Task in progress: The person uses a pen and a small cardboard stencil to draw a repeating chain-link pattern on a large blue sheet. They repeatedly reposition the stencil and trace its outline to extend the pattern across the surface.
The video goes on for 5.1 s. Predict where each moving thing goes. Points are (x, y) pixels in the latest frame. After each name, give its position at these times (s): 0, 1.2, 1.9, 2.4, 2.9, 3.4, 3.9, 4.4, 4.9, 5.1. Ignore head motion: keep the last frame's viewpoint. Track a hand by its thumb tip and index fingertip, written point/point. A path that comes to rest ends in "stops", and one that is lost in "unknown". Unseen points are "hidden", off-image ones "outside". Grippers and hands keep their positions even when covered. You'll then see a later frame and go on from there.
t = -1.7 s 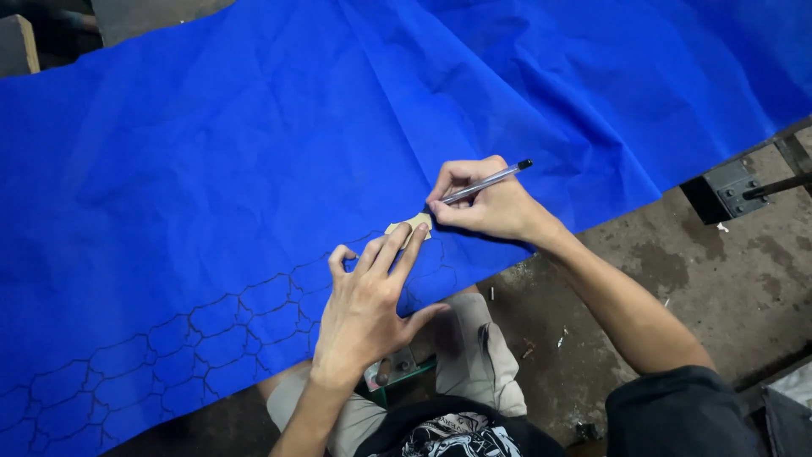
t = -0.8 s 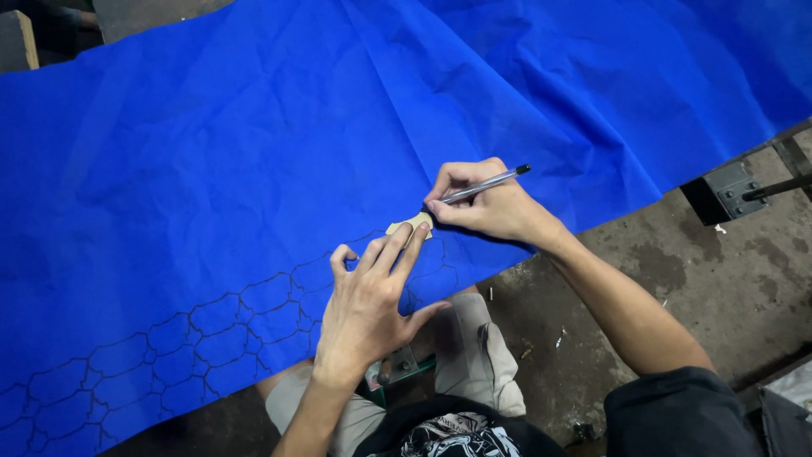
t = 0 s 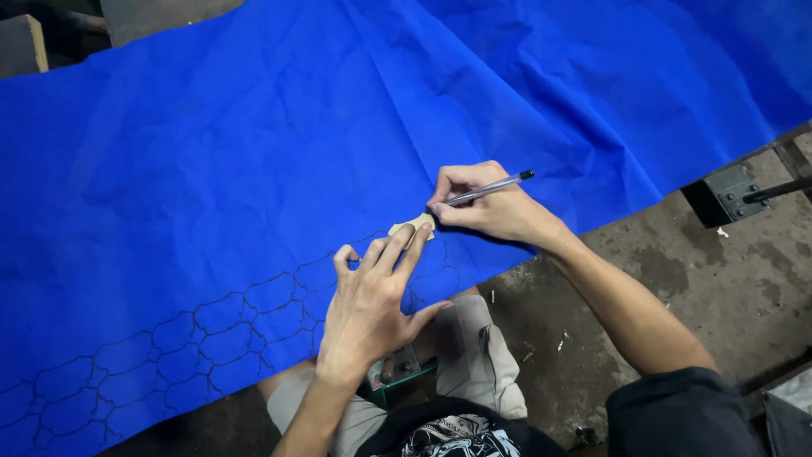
clear ballpoint pen with black end: (483, 192) (482, 197) (486, 195) (513, 174) (497, 198) (504, 207) stops
small cardboard stencil: (414, 227) (413, 229) (412, 229) (410, 232) (363, 248) (358, 254) stops
left hand: (449, 304)/(425, 226) (449, 305)/(424, 225) (451, 305)/(424, 227) (446, 313)/(424, 227) (376, 278)/(373, 250) (361, 275)/(358, 257) stops
right hand: (429, 211)/(437, 212) (425, 211)/(437, 216) (433, 212)/(447, 215) (457, 175)/(466, 180) (448, 206)/(447, 195) (453, 218)/(454, 212) (449, 221)/(456, 220) stops

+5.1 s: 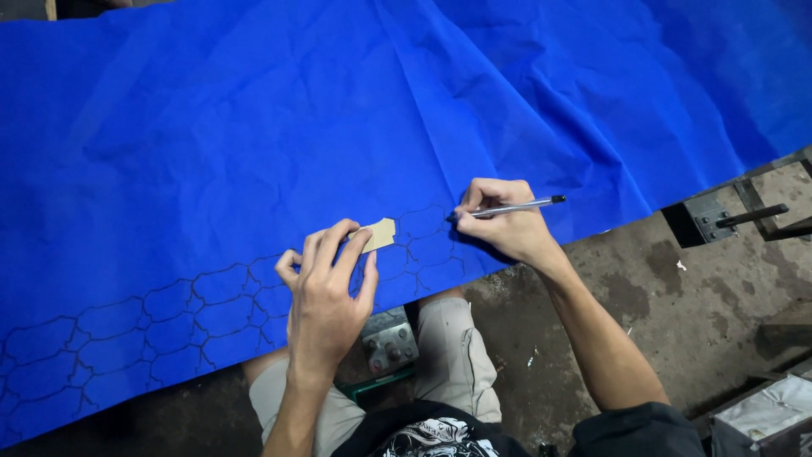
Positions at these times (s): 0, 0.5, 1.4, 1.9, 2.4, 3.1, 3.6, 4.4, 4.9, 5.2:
clear ballpoint pen with black end: (506, 208) (505, 204) (502, 201) (503, 196) (503, 201) (502, 202) (501, 202) (514, 195) (469, 189) (461, 204)
small cardboard stencil: (373, 235) (374, 234) (400, 221) (406, 194) (397, 200) (399, 204) (398, 203) (393, 199) (378, 195) (377, 197)
left hand: (369, 253)/(371, 238) (372, 252)/(372, 237) (396, 210)/(383, 220) (405, 203)/(405, 199) (396, 211)/(406, 207) (401, 215)/(409, 211) (400, 214)/(408, 211) (396, 207)/(402, 204) (383, 200)/(385, 201) (384, 203)/(384, 202)
right hand: (452, 215)/(464, 217) (454, 207)/(465, 209) (456, 198)/(461, 198) (456, 203)/(457, 198) (452, 206)/(458, 202) (452, 205)/(460, 207) (453, 204)/(461, 206) (460, 199)/(471, 202) (418, 204)/(422, 200) (411, 215)/(417, 213)

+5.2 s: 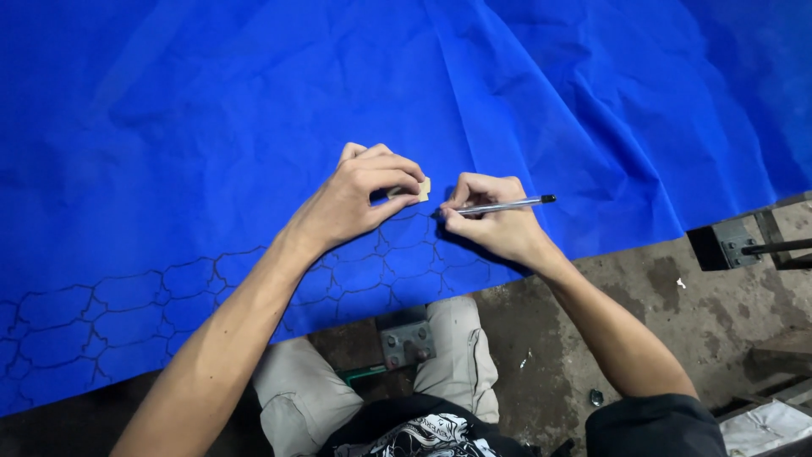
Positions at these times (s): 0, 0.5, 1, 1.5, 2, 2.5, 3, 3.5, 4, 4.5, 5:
clear ballpoint pen with black end: (495, 207) (494, 210) (494, 214) (503, 204) (515, 196) (538, 200) (547, 214) (541, 219) stops
right hand: (441, 213)/(448, 211) (439, 212)/(452, 215) (436, 216)/(452, 219) (450, 205)/(461, 206) (462, 193)/(468, 194) (486, 200)/(489, 202) (489, 220)/(500, 221) (483, 222)/(498, 225) stops

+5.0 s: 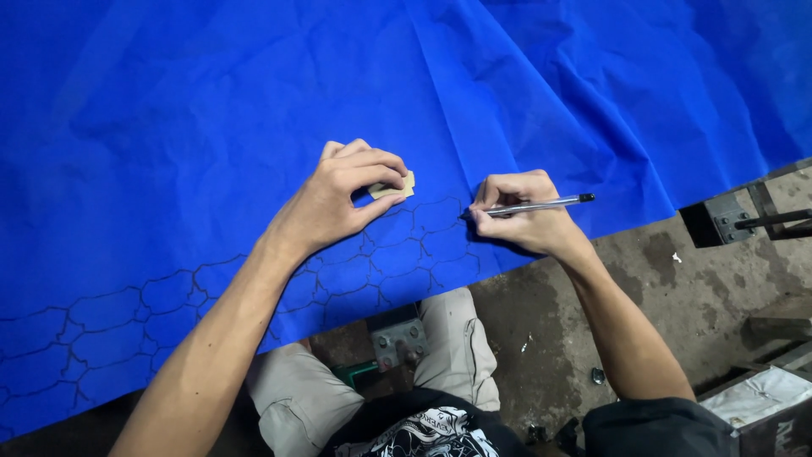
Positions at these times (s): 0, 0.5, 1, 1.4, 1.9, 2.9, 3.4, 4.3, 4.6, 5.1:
clear ballpoint pen with black end: (528, 207) (529, 209) (530, 209) (529, 209) (509, 200) (487, 206) (479, 200) stops
right hand: (467, 210)/(489, 219) (468, 208)/(492, 218) (468, 210)/(493, 219) (467, 210)/(490, 219) (448, 213)/(459, 210) (424, 225)/(440, 224) (425, 212)/(439, 214) (421, 211)/(439, 214) stops

